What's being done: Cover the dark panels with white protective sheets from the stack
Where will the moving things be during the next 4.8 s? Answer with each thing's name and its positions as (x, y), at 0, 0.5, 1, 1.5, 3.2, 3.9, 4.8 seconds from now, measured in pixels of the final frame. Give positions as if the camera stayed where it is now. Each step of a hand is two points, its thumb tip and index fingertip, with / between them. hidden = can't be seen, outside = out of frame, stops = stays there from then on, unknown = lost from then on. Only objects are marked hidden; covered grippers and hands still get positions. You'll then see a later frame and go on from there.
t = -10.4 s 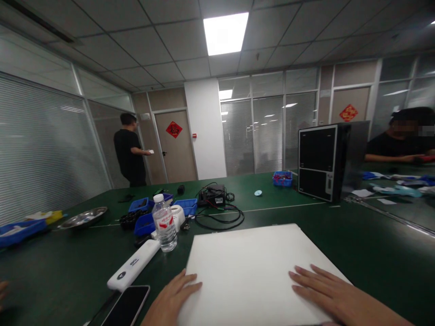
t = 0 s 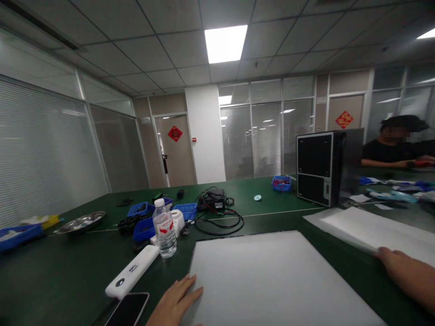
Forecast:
translucent protective sheet: hidden (315, 268) (276, 268) (260, 279) (242, 287) hidden hidden
opaque white sheet: (384, 231) (384, 231) (384, 231) (384, 231) (332, 253) (275, 276) (258, 275)

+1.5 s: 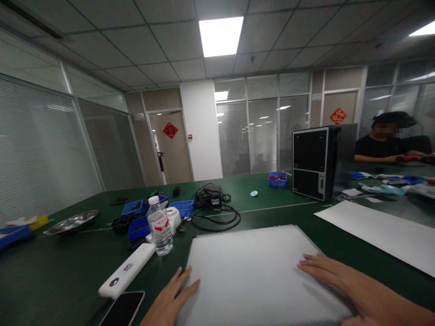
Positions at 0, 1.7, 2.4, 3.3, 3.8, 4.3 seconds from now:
flat dark-edged panel with white face: (255, 276) (255, 276) (255, 276) hidden hidden (263, 269)
translucent protective sheet: (257, 273) (240, 282) hidden hidden hidden hidden
opaque white sheet: (382, 232) (329, 247) (273, 272) (255, 272) (257, 273) (263, 263)
left hand: outside/(198, 284) outside/(194, 278) outside/(199, 279) outside/(201, 284) (196, 316)/(193, 273) (194, 317)/(196, 281)
right hand: outside/(308, 272) (338, 271)/(319, 264) (328, 309)/(305, 285) outside/(293, 307) (321, 264)/(315, 250) (333, 250)/(320, 236)

